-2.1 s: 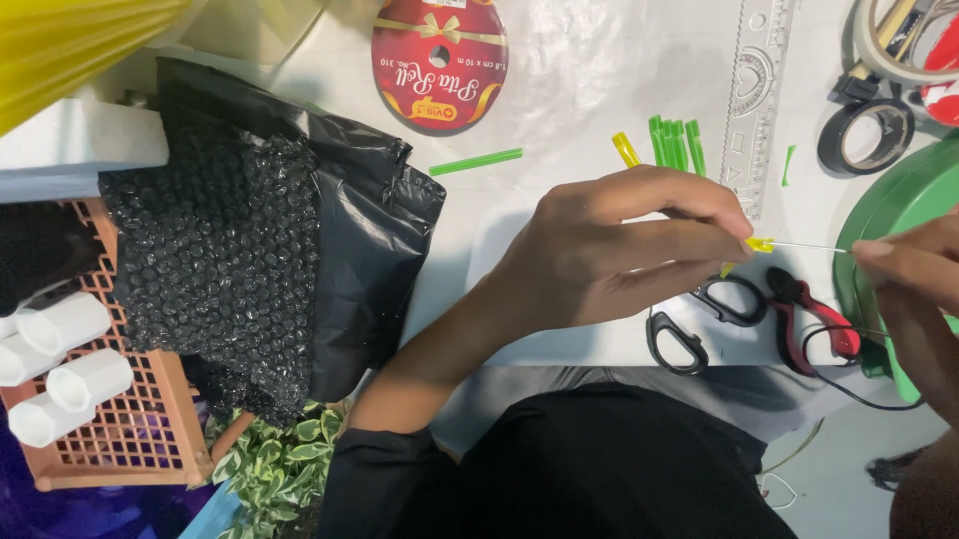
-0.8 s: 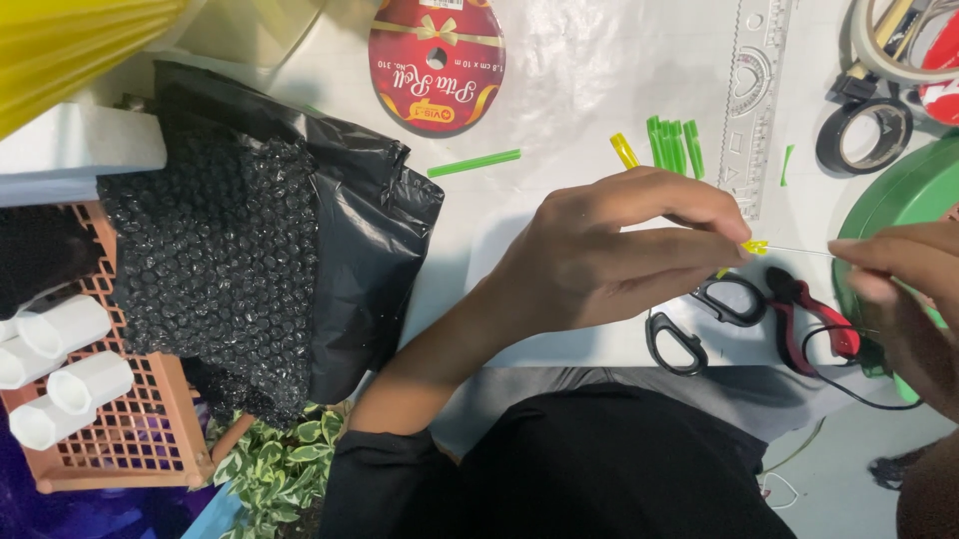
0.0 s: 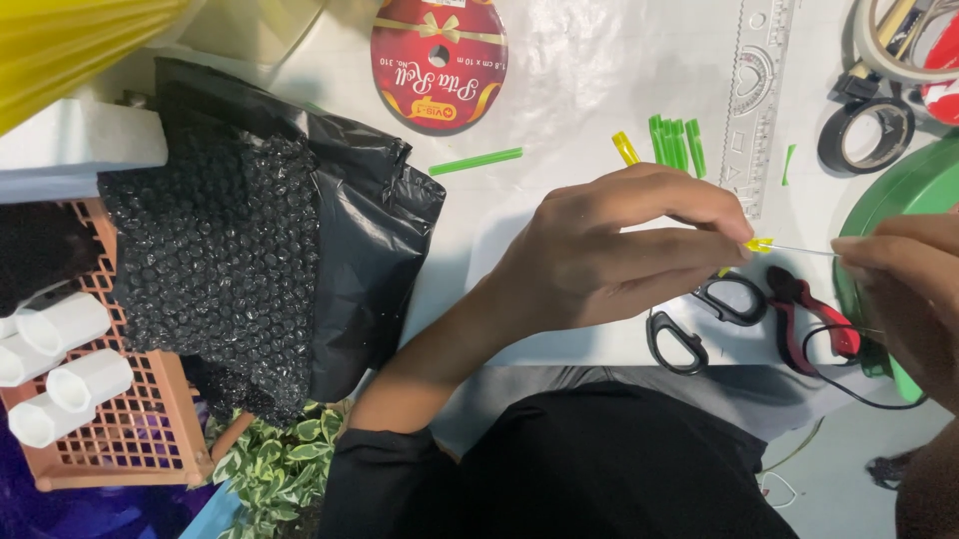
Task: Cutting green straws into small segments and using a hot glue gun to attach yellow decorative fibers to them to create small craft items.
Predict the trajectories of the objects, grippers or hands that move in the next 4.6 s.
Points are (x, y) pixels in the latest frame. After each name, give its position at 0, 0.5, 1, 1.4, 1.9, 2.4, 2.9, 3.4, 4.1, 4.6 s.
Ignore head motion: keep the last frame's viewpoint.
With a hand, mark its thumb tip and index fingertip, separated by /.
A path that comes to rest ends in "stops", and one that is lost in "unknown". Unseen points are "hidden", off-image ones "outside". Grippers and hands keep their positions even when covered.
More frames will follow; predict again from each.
left hand: (720, 250)/(736, 260) (718, 251)/(731, 263) (720, 252)/(735, 262) (723, 254)/(734, 262) (722, 253)/(733, 261) (724, 253)/(735, 256) (728, 246)/(740, 244) (732, 246)/(744, 244) (733, 240)/(747, 237) (739, 244)/(759, 240)
right hand: (869, 276)/(851, 247) (849, 269)/(870, 239) (862, 284)/(854, 246) (858, 286)/(858, 245) (865, 285)/(851, 253) (855, 286)/(837, 268) (846, 256)/(831, 242) (800, 258)/(819, 237) (783, 248)/(807, 234) (765, 241)/(787, 221)

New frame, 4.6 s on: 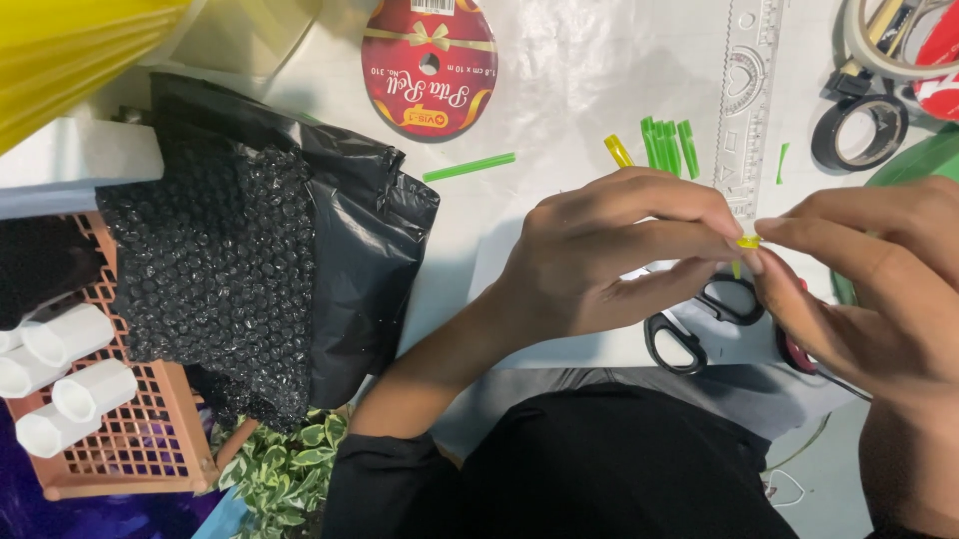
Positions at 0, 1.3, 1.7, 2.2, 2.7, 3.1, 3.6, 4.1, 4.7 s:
thin wire with yellow fringed tuft: (749, 241) (746, 245) (726, 242) (723, 243) (720, 241) (718, 244) (716, 243) (712, 249) (705, 253)
left hand: (725, 249)/(742, 246) (718, 247)/(747, 235) (721, 254)/(748, 221) (717, 245)/(737, 231) (715, 242)/(727, 230) (715, 242)/(725, 232) (711, 241)/(726, 235) (715, 255)/(713, 237) (701, 261)/(707, 240)
right hand: (753, 244)/(773, 224) (746, 249)/(764, 206) (787, 242)/(804, 230) (785, 241)/(813, 228) (785, 246)/(812, 230) (780, 250)/(804, 232) (778, 255)/(801, 229) (766, 254)/(797, 234) (763, 258)/(806, 232)

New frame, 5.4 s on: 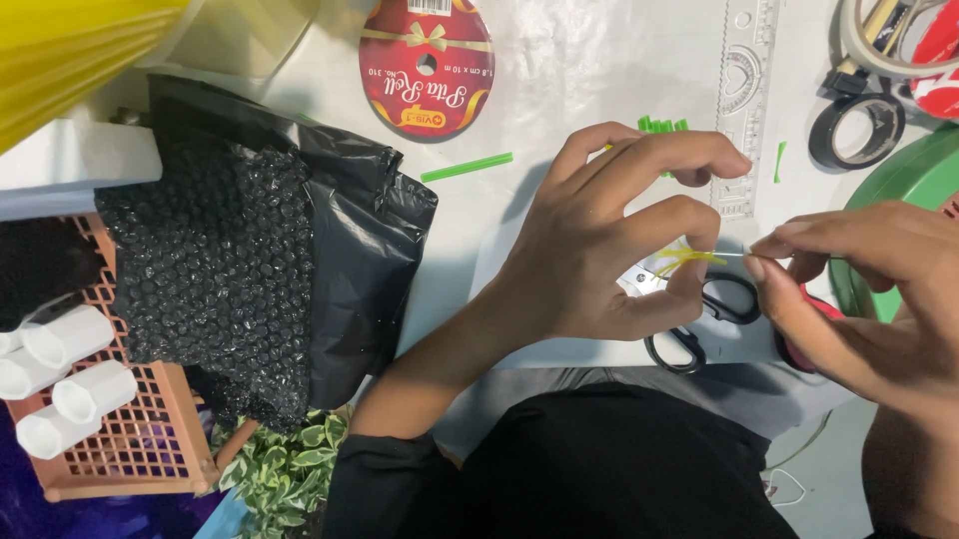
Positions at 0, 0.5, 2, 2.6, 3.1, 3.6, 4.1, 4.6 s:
left hand: (695, 257)/(698, 249) (696, 258)/(696, 248) (681, 267)/(676, 258) (699, 266)/(687, 260) (693, 266)/(696, 258) (693, 266)/(694, 256) (703, 269)/(710, 234) (700, 259)/(709, 246)
right hand: (753, 272)/(783, 231) (755, 268)/(788, 228) (735, 269)/(750, 244) (710, 266)/(747, 245) (717, 257)/(744, 250) (724, 247)/(737, 251) stops

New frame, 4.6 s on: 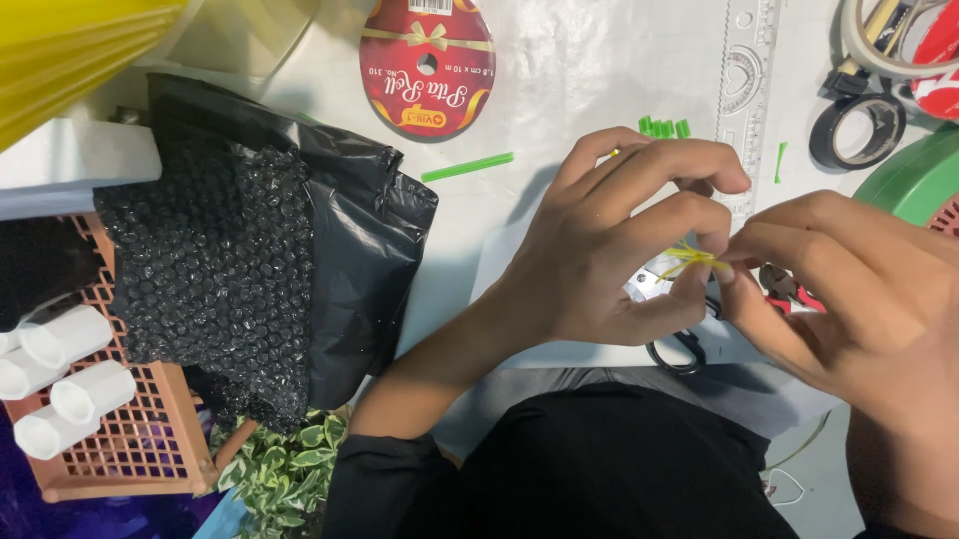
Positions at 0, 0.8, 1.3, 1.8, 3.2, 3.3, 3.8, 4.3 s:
thin wire with yellow fringed tuft: (700, 256) (696, 254) (692, 248) (682, 248) (678, 236) (676, 232) (721, 212) (726, 213)
left hand: (700, 259)/(710, 246) (698, 259)/(716, 238) (696, 253)/(734, 215) (696, 253)/(732, 214) (696, 246)/(739, 216) (700, 263)/(734, 214) (594, 169)/(497, 156) (598, 129)/(558, 117)
right hand: (727, 243)/(738, 244) (727, 250)/(756, 218) (729, 248)/(763, 217) (720, 243)/(759, 217) (719, 233)/(761, 204) (725, 228)/(763, 197) (758, 219)/(795, 188) (769, 221)/(771, 200)

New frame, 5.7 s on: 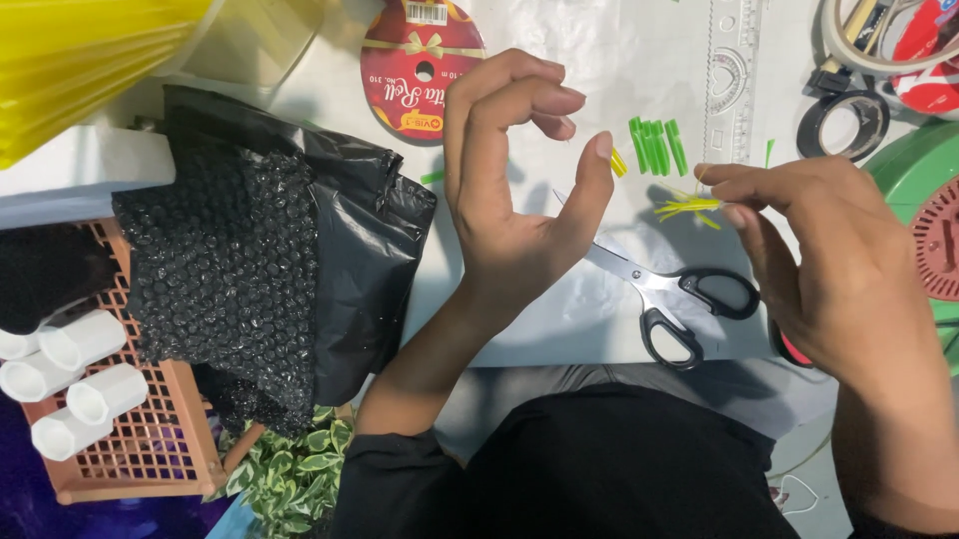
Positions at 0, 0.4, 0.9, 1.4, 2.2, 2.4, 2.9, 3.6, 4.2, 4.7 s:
thin wire with yellow fringed tuft: (701, 205) (708, 198) (692, 195) (723, 254) (743, 306) (736, 304) (732, 275) (722, 244) (737, 224) (759, 296)
right hand: (732, 206)/(725, 195) (751, 198)/(718, 175) (710, 220)/(715, 171) (712, 293)/(740, 211) (752, 307)/(741, 213) (767, 290)/(738, 215) (758, 275)/(730, 250) (738, 246)/(734, 239) (748, 231)/(742, 218) (774, 283)/(771, 270)

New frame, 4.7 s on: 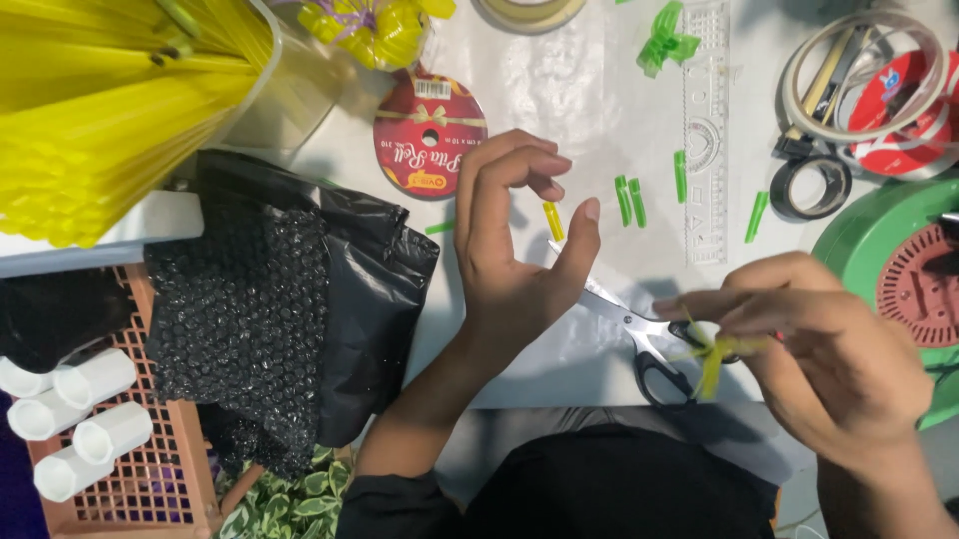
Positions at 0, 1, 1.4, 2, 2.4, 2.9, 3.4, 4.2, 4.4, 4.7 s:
thin wire with yellow fringed tuft: (719, 352) (583, 245) stops
left hand: (582, 201)/(564, 173) (551, 187)/(532, 172) (563, 194)/(548, 172) (558, 189)/(545, 167) (565, 187)/(552, 163) (622, 247)/(589, 189) (644, 255)/(603, 204) (567, 178)/(574, 143) (553, 174)/(556, 131) (569, 186)/(575, 159)
right hand: (741, 336)/(737, 325) (661, 259)/(654, 224) (734, 283)/(734, 259) (703, 309)/(712, 310) (766, 344)/(731, 358) (688, 523)/(733, 517) (614, 487)/(630, 499) (810, 275)/(791, 278) (787, 211)/(803, 220) (857, 123)/(868, 178)

